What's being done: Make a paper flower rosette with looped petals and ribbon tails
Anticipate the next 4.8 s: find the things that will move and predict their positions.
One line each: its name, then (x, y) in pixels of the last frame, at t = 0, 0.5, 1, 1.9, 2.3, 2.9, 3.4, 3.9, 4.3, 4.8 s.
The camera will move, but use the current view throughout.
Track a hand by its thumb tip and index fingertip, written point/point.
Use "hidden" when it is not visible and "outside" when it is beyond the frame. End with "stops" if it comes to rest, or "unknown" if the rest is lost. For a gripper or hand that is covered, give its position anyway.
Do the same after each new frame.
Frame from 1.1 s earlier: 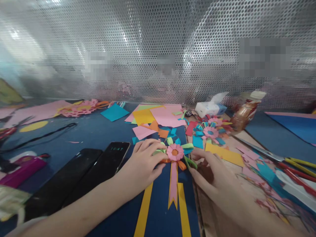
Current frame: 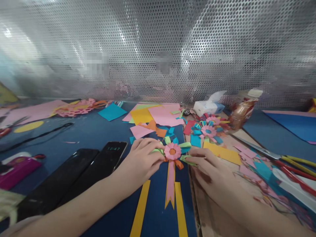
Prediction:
left hand: (163, 159)/(166, 162) (163, 158)/(167, 161) (166, 163)/(173, 156) (166, 165)/(176, 159) (167, 166)/(176, 159) (168, 167)/(178, 160) (165, 168)/(178, 159) (164, 168)/(177, 159) (162, 168)/(175, 158) (162, 162)/(163, 160)
right hand: (199, 165)/(183, 161) (197, 165)/(182, 161) (198, 157)/(187, 152) (190, 143)/(186, 142) (190, 142)/(185, 142) (191, 142)/(186, 141) (195, 146)/(191, 144) (194, 161)/(190, 158) (192, 163)/(188, 158) (187, 171)/(182, 163)

